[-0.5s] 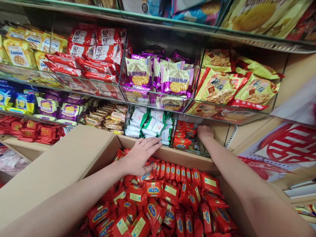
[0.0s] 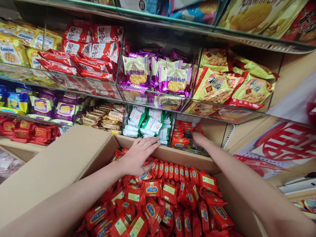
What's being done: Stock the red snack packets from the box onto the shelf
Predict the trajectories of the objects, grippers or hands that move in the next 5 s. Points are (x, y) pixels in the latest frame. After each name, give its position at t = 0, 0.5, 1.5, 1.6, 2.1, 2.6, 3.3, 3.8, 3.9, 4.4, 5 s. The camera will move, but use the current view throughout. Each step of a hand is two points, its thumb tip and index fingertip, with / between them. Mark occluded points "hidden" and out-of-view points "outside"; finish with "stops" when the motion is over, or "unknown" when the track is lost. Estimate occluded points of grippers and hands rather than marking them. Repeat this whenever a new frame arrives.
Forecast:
red snack packet: hidden hidden (175, 189) (172, 186) (198, 155) (196, 131) stops
red snack packet: hidden hidden hidden hidden hidden hidden hidden hidden hidden (185, 194) (168, 170)
left hand: (150, 164)/(162, 144) (151, 164)/(162, 144) (174, 193)/(176, 173) (174, 191)/(174, 172) (162, 169)/(164, 151) (149, 160)/(158, 154) (148, 163)/(157, 158) (149, 164)/(155, 161) (150, 168)/(155, 167) (151, 172)/(157, 170) (167, 177)/(168, 172)
right hand: (188, 140)/(189, 138) (197, 158)/(194, 154) (179, 185)/(179, 169) (178, 182)/(178, 169) (199, 159)/(200, 148) (198, 127)/(198, 127) (194, 141)/(194, 140) (194, 137)/(194, 138) (191, 150)/(190, 152) (186, 201)/(185, 187) (176, 177)/(173, 171)

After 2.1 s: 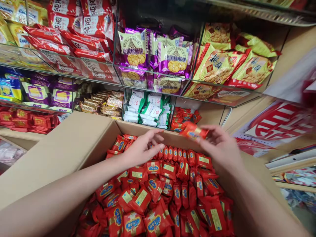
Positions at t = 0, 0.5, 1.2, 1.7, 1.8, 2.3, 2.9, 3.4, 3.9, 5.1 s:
red snack packet: (195, 132) (193, 116) (194, 117) (194, 116) (194, 116) (194, 116) (194, 116) (194, 116) hidden hidden
red snack packet: hidden hidden hidden hidden hidden (182, 170) (166, 148) (170, 149) (205, 116) (193, 118)
left hand: (162, 148)/(163, 133) (149, 142)/(157, 136) (148, 144)/(157, 140) (149, 146)/(155, 143) (150, 149)/(154, 148) (151, 152)/(156, 151) (166, 154)/(167, 150) (166, 153)/(164, 137) (157, 143)/(159, 133) (153, 157)/(159, 155)
right hand: (195, 139)/(197, 129) (196, 113)/(195, 114) (191, 126)/(191, 125) (192, 122)/(191, 123) (188, 132)/(187, 135) (183, 176)/(182, 165) (174, 154)/(171, 150) (179, 150)/(179, 139) (203, 122)/(208, 111) (190, 124)/(191, 122)

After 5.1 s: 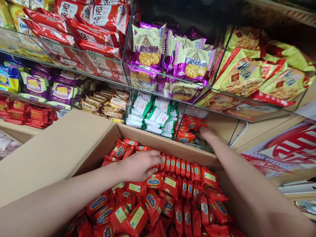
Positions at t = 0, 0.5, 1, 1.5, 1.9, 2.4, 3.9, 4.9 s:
red snack packet: (200, 126) (202, 126) (209, 130) (209, 130) (209, 130) (209, 130) hidden hidden
red snack packet: hidden hidden hidden (188, 189) (191, 182) (184, 198) (200, 124) (213, 131)
red snack packet: (154, 181) (154, 181) (160, 181) (169, 182) (170, 175) (163, 193) (164, 175) (175, 165)
left hand: (156, 170)/(164, 168) (153, 184)/(161, 174) (161, 188)/(166, 178) (179, 193)/(182, 176) (182, 184)/(182, 173) (182, 182)/(179, 168) (163, 187)/(170, 166) (174, 176)/(171, 157)

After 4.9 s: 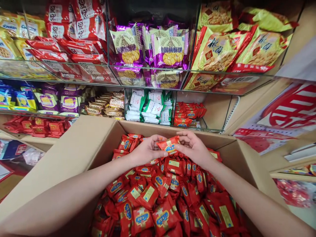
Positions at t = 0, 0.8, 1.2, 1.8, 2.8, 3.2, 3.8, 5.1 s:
red snack packet: (169, 146) (197, 112) (196, 112) (199, 110) hidden hidden hidden hidden
red snack packet: hidden hidden hidden (171, 179) (174, 161) (188, 142) (194, 119) (192, 119)
left hand: (169, 155)/(167, 141) (165, 156)/(166, 154) (163, 169)/(166, 167) (155, 187)/(162, 182) (173, 160)/(171, 152) (169, 149)/(168, 142) (163, 157)/(167, 156) (160, 152)/(160, 153)
right hand: (175, 146)/(175, 138) (193, 116)/(195, 111) (188, 118)/(195, 110) (176, 180)/(171, 169) (180, 154)/(182, 155) (194, 142)/(194, 134) (191, 123)/(192, 117) (172, 155)/(172, 139)

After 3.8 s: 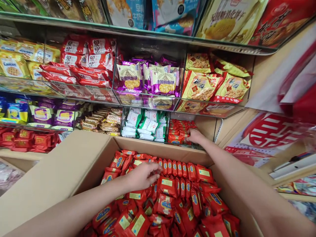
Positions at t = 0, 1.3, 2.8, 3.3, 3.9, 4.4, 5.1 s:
red snack packet: hidden hidden (163, 174) (167, 171) (173, 180) (173, 183) (172, 185)
left hand: (158, 177)/(162, 175) (155, 171)/(155, 172) (161, 173)/(163, 159) (163, 174)/(161, 161) (174, 194)/(163, 177) (172, 201)/(162, 185) (172, 205)/(165, 189)
right hand: (186, 140)/(186, 134) (167, 174)/(168, 157) (169, 174)/(169, 169) (174, 175)/(174, 161) (178, 168)/(174, 164) (179, 171)/(177, 166) (178, 171)/(175, 170)

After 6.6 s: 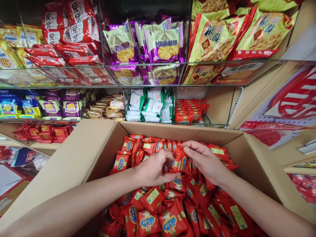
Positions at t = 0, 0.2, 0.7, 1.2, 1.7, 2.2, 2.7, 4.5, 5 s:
red snack packet: (179, 160) (180, 155) (181, 157) (181, 157) (181, 157) (179, 157) (180, 156) (202, 114) (206, 114)
left hand: (177, 176)/(172, 161) (177, 167)/(171, 152) (177, 167)/(172, 151) (176, 167)/(172, 151) (176, 167)/(170, 154) (175, 168)/(171, 155) (178, 166)/(170, 152) (165, 179)/(172, 169) (162, 177)/(165, 170)
right hand: (185, 149)/(181, 148) (187, 144)/(182, 145) (186, 144)/(182, 146) (187, 145)/(184, 146) (188, 145)/(185, 145) (187, 146)/(183, 145) (187, 145)/(183, 145) (202, 113)/(203, 112) (174, 175)/(174, 157)

